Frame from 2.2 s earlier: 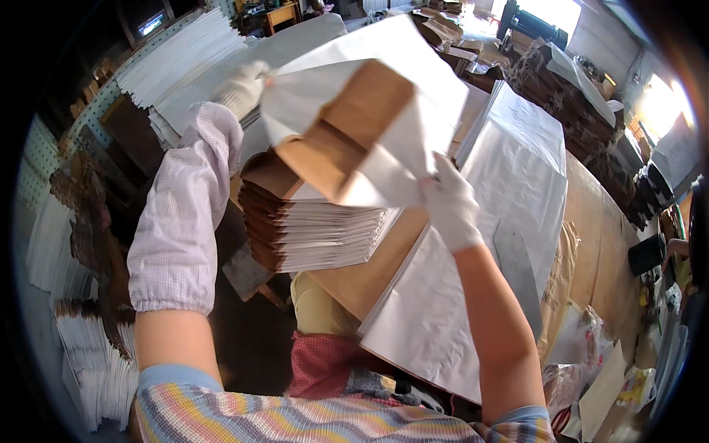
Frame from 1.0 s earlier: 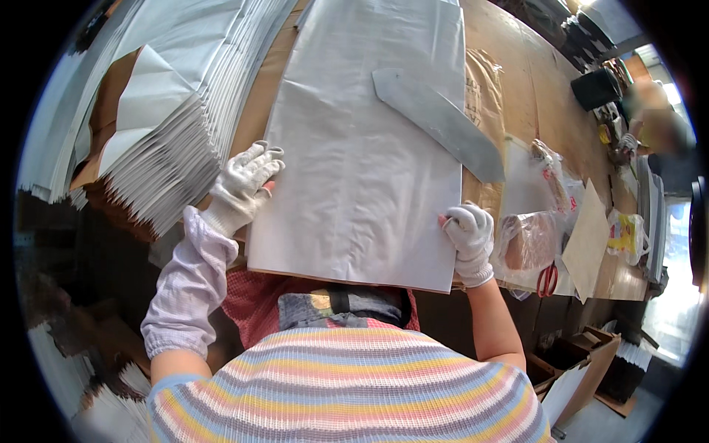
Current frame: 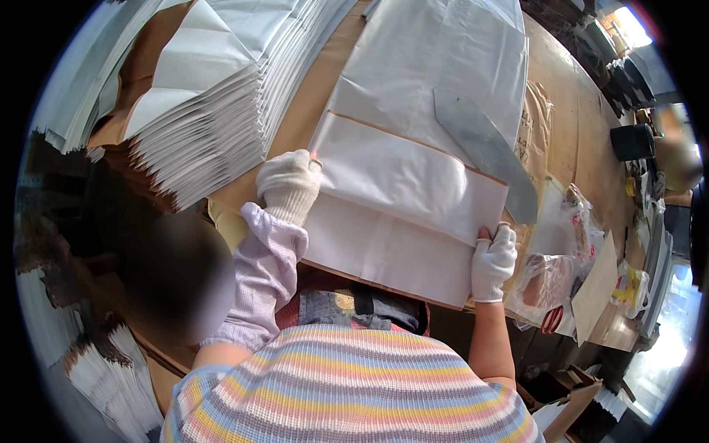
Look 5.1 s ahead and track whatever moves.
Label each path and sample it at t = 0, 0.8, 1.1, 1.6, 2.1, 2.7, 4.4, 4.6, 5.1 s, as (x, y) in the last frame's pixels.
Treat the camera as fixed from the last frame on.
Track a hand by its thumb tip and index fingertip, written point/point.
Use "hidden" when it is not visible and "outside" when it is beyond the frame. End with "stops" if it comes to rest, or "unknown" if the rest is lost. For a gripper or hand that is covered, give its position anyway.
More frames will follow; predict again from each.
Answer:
white paper sack with brown lining: (415, 122) (419, 133) (425, 124) (434, 128) (440, 144) (422, 155) (409, 155) (415, 153) (411, 147)
flat gray metal plate: (490, 152) (490, 152) (490, 152) (490, 152) (490, 152) (490, 152) (490, 152) (482, 140) (393, 221)
left hand: (315, 155)/(301, 167) (346, 200)/(355, 145) (372, 177)/(374, 116) (369, 209)/(383, 144) (380, 147)/(411, 120) (437, 264)/(455, 245) (342, 240)/(359, 183) (360, 236)/(379, 179) (309, 214)/(280, 162)
right hand: (484, 232)/(493, 223) (441, 223)/(470, 184) (459, 227)/(491, 195) (416, 252)/(453, 211) (425, 308)/(425, 280) (505, 251)/(484, 212) (492, 184)/(515, 164) (509, 180)/(531, 168) (461, 227)/(461, 218)

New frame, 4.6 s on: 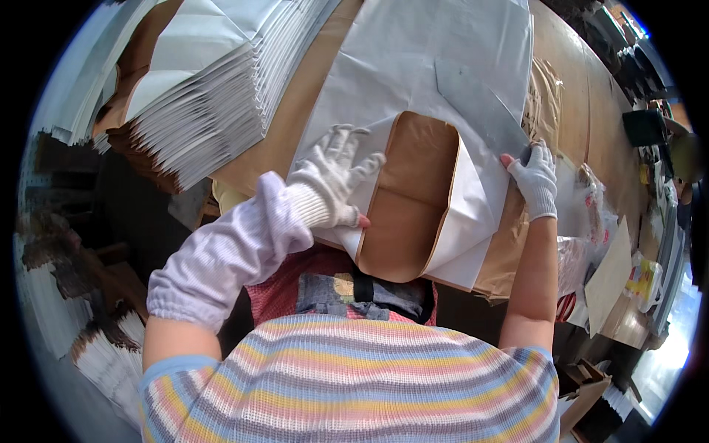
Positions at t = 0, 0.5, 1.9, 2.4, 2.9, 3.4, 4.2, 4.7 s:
flat gray metal plate: (485, 114) (394, 197) (469, 138) (473, 137) (466, 130) (385, 191) (392, 193) (399, 194)
left hand: (360, 214)/(378, 154) (308, 192)/(276, 142) (286, 177)/(284, 184) (351, 209)/(343, 151) (385, 192)/(381, 137) (335, 227)/(340, 188) (322, 221)/(329, 187) (317, 220)/(335, 189)
right hand: (516, 155)/(538, 143) (465, 202)/(465, 193) (341, 207)/(336, 183) (469, 162)/(487, 154) (509, 166)/(506, 158) (449, 179)/(446, 173) (398, 207)/(403, 168) (392, 222)/(398, 173)

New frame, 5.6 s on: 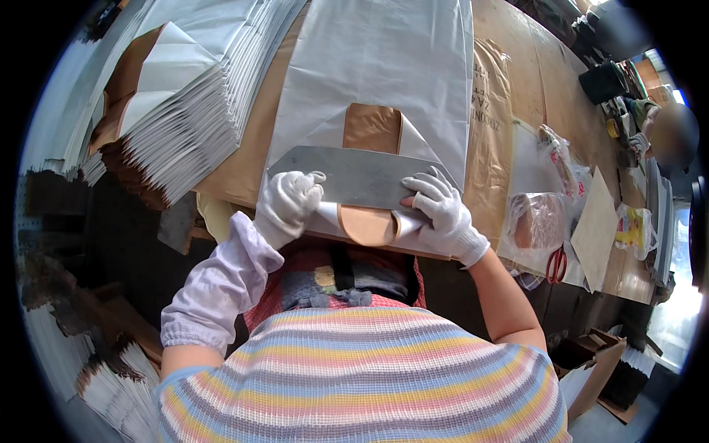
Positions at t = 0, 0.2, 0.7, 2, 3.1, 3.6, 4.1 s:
white paper sack with brown lining: (374, 111) (377, 108) (385, 87) (364, 84) (201, 26) stops
flat gray metal plate: (360, 179) (364, 166) (375, 154) (454, 101) stops
left hand: (312, 201)/(316, 195) (318, 190)/(315, 186) (332, 160)/(327, 124) (269, 159)/(272, 155) (107, 142)/(97, 121) (293, 152)/(304, 130) (281, 163)/(290, 158)
right hand: (421, 214)/(415, 205) (416, 208)/(426, 201) (412, 166)/(431, 147) (440, 185)/(437, 163) (410, 182)/(433, 157) (472, 172)/(474, 164) (453, 194)/(454, 194)

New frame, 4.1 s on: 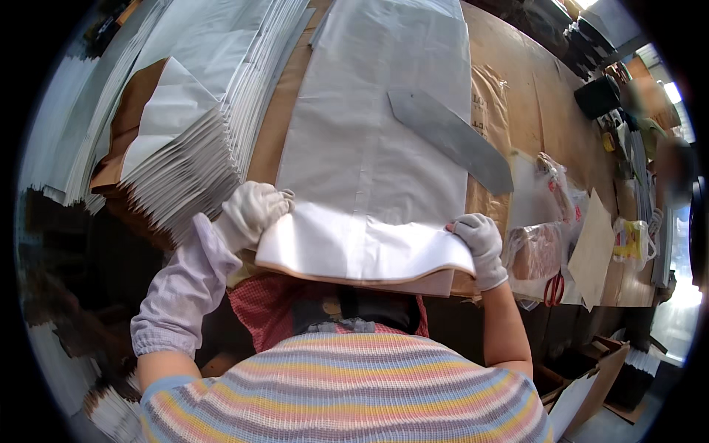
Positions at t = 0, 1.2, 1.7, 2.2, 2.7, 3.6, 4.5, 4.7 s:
white paper sack with brown lining: (374, 138) (379, 131) (378, 135) (384, 120) (384, 126) (383, 151) (375, 158) (373, 155)
left hand: (284, 209)/(292, 203) (297, 165)/(278, 156) (307, 205)/(302, 152) (345, 169)/(344, 127) (339, 171)/(342, 133) (422, 249)/(448, 226) (285, 173)/(300, 155) (298, 212)/(302, 177)
right hand: (450, 230)/(452, 229) (396, 206)/(411, 167) (425, 212)/(447, 171) (440, 239)/(458, 209) (375, 220)/(378, 208) (474, 220)/(451, 189) (392, 222)/(412, 182) (384, 210)/(405, 170)

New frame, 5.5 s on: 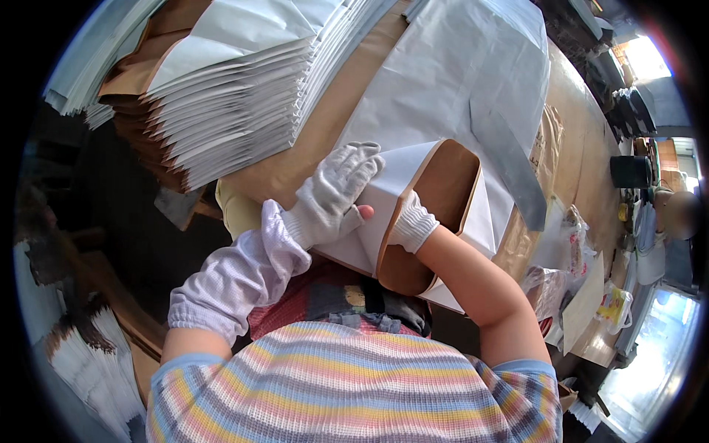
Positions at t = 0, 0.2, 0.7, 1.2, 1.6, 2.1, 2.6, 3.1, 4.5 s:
flat gray metal plate: (510, 161) (510, 161) (510, 161) (499, 148) (409, 211) (498, 164) (498, 175) (498, 175) (400, 205)
left hand: (371, 199)/(377, 158) (366, 199)/(374, 154) (370, 206)/(374, 155) (393, 215)/(410, 157) (357, 210)/(343, 156) (327, 175)/(329, 149) (325, 173)/(332, 162) (348, 185)/(348, 142) (341, 225)/(360, 195)
right hand: (355, 210)/(349, 190) (363, 197)/(367, 185) (419, 157)/(426, 131) (517, 187)/(537, 181) (467, 222)/(468, 217) (516, 193)/(519, 192) (353, 218)/(350, 181) (350, 211)/(339, 188) (459, 204)/(458, 198)

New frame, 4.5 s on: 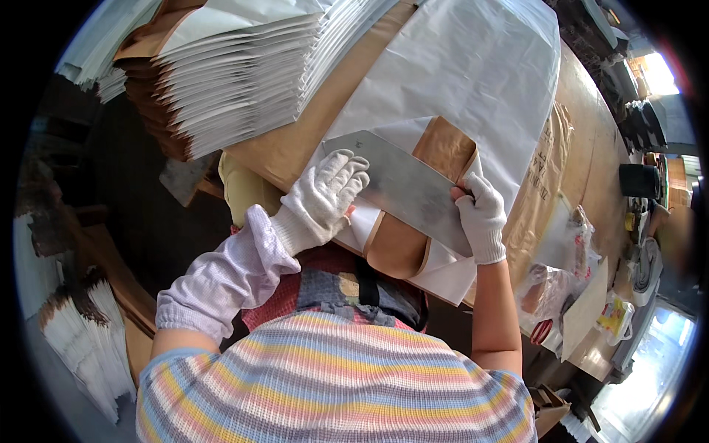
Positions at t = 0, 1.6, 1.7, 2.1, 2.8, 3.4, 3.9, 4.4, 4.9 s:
white paper sack with brown lining: (432, 127) (447, 128) (445, 126) (453, 121) (444, 126) (445, 125) (440, 137) (438, 131) (440, 124)
flat gray metal plate: (402, 188) (415, 193) (413, 192) (431, 176) (417, 179) (474, 137) (505, 152) stops
left hand: (342, 206)/(363, 176) (354, 190)/(356, 186) (355, 189)/(355, 186) (374, 173)/(379, 125) (385, 218)/(427, 184) (328, 149)/(325, 130) (317, 139)/(318, 127) (315, 139)/(316, 127) (312, 137)/(315, 136)
right hand: (463, 195)/(463, 189) (445, 246)/(442, 235) (444, 248)/(444, 237) (446, 221)/(473, 205) (420, 236)/(429, 196) (505, 184)/(515, 179) (489, 249)/(491, 249) (486, 238)/(486, 236) (478, 232)/(484, 221)

